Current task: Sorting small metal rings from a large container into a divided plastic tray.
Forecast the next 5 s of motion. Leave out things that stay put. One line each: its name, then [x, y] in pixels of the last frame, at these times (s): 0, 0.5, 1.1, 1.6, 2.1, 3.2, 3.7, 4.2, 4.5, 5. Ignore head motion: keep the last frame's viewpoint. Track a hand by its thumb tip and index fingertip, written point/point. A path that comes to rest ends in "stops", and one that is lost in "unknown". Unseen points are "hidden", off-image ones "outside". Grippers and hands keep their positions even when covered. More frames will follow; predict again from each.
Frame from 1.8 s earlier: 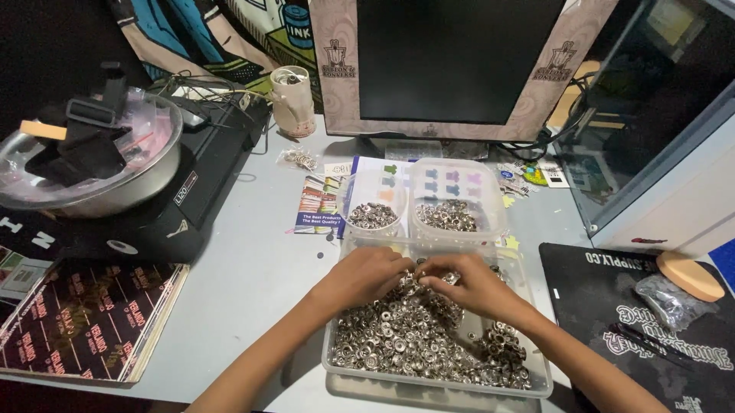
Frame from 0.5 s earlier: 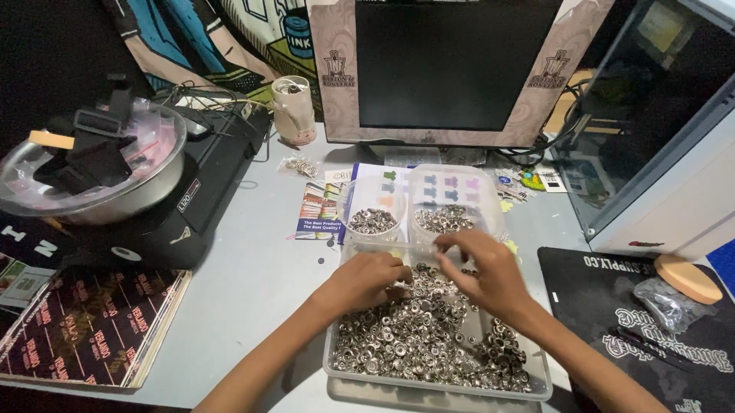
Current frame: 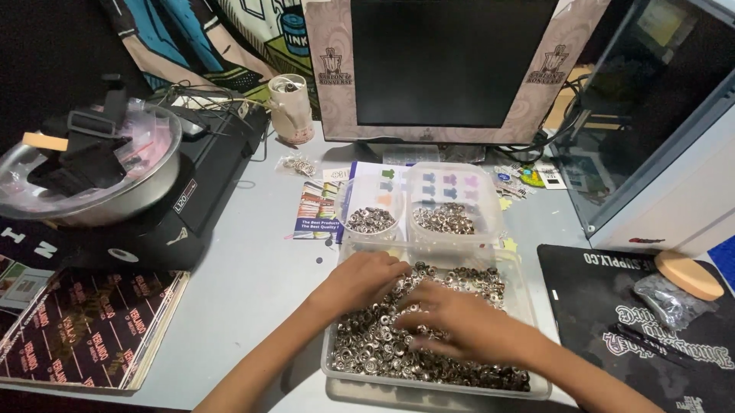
left hand: [395, 277]/[403, 272] [395, 281]/[397, 280] [395, 285]/[398, 278] [391, 289]/[394, 279] [402, 304]/[407, 301] [394, 306]/[401, 298] [389, 292]/[394, 286] [393, 305]/[401, 306] stops
right hand: [408, 348]/[399, 330] [459, 306]/[428, 305] [430, 320]/[413, 314] [421, 284]/[423, 279] [448, 250]/[444, 218] [435, 315]/[416, 309] [427, 300]/[412, 282] [432, 269]/[419, 268] [449, 250]/[441, 225] [441, 285]/[437, 281]

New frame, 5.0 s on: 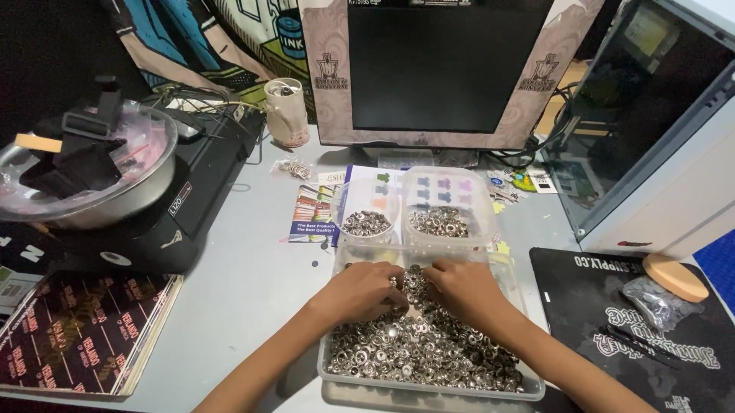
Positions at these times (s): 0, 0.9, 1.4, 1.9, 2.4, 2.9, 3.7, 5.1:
small silver metal ring: hidden hidden hidden hidden hidden [407, 276] [378, 228] hidden
left hand: [387, 307]/[397, 307] [386, 302]/[396, 300] [384, 290]/[388, 287] [391, 284]/[398, 271] [402, 287]/[409, 273] [404, 284]/[405, 268] [378, 233]/[379, 226] [411, 276]/[417, 261]
right hand: [435, 287]/[432, 283] [428, 265]/[425, 261] [424, 303]/[417, 292] [421, 328]/[420, 316] [416, 293]/[420, 285] [417, 276]/[410, 273] [414, 317]/[413, 312] [421, 276]/[417, 269]

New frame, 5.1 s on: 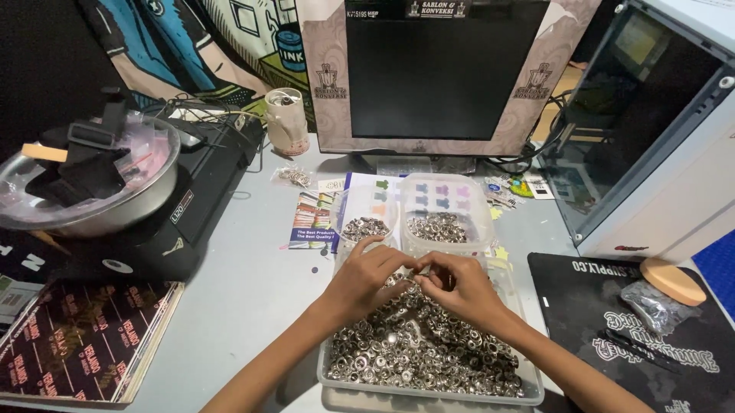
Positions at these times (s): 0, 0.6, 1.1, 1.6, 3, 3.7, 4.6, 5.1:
small silver metal ring: [415, 274] [413, 276] [371, 230] hidden hidden hidden hidden hidden
left hand: [410, 282]/[416, 266] [408, 283]/[411, 272] [369, 231]/[373, 228] [395, 259]/[402, 246] [393, 257]/[397, 252] [399, 272]/[405, 265] [408, 282]/[410, 271] [371, 229]/[368, 219]
right hand: [421, 282]/[416, 275] [417, 283]/[411, 279] [418, 298]/[415, 296] [415, 333]/[416, 330] [415, 291]/[407, 274] [417, 344]/[416, 340] [417, 285]/[410, 277] [423, 332]/[409, 325]

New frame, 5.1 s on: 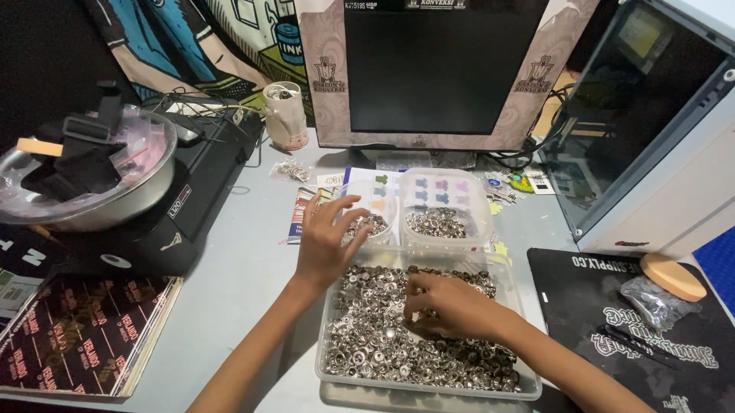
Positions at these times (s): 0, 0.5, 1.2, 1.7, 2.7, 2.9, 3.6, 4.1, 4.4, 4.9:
left hand: [371, 224]/[368, 215] [408, 274]/[409, 259] [406, 279]/[406, 269] [371, 231]/[375, 227] [405, 266]/[407, 253] [405, 269]/[409, 255] [405, 270]/[409, 259] stops
right hand: [423, 328]/[408, 321] [412, 336]/[412, 329] [416, 286]/[410, 277] [419, 317]/[406, 311] [416, 320]/[416, 313] [417, 324]/[419, 323] [419, 328]/[415, 321] [423, 331]/[420, 329] [422, 330]/[421, 330] [422, 307]/[411, 291]

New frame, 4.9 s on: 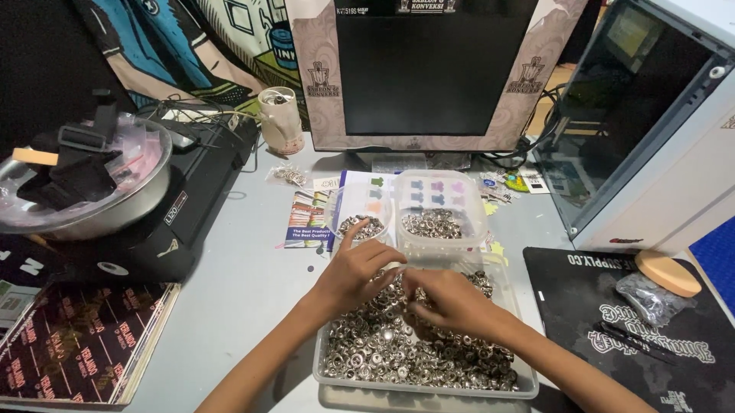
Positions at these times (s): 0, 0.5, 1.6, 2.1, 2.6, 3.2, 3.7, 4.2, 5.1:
left hand: [401, 269]/[404, 263] [405, 284]/[404, 269] [344, 214]/[341, 202] [386, 257]/[391, 244] [388, 262]/[396, 255] [395, 277]/[398, 274] [423, 270]/[429, 272] [410, 258]/[409, 254] [397, 298]/[409, 292]
right hand: [419, 308]/[407, 292] [413, 288]/[422, 273] [400, 320]/[397, 314] [377, 369]/[354, 334] [407, 365]/[394, 373] [440, 295]/[415, 285] [415, 320]/[411, 314] [413, 270]/[408, 265] [427, 284]/[414, 272]

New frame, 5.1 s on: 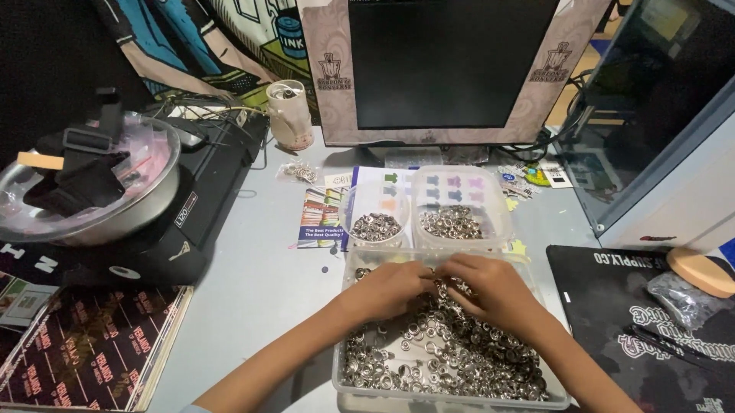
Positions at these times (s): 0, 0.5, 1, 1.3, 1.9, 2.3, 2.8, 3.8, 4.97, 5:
small silver metal ring: hidden hidden hidden [439, 276] [459, 255] hidden hidden hidden hidden hidden
left hand: [416, 301]/[428, 295] [412, 308]/[425, 301] [429, 283]/[430, 272] [432, 283]/[435, 274] [433, 285]/[438, 267] [430, 274]/[441, 253] [432, 269]/[443, 244] [428, 339]/[456, 296] [416, 291]/[426, 274] [419, 290]/[428, 272]
right hand: [449, 288]/[434, 275] [448, 302]/[435, 290] [441, 278]/[430, 258] [442, 281]/[432, 258] [459, 261]/[451, 253] [471, 247]/[465, 219] [445, 277]/[435, 268] [462, 258]/[461, 237] [443, 282]/[444, 279] [444, 281]/[445, 279]

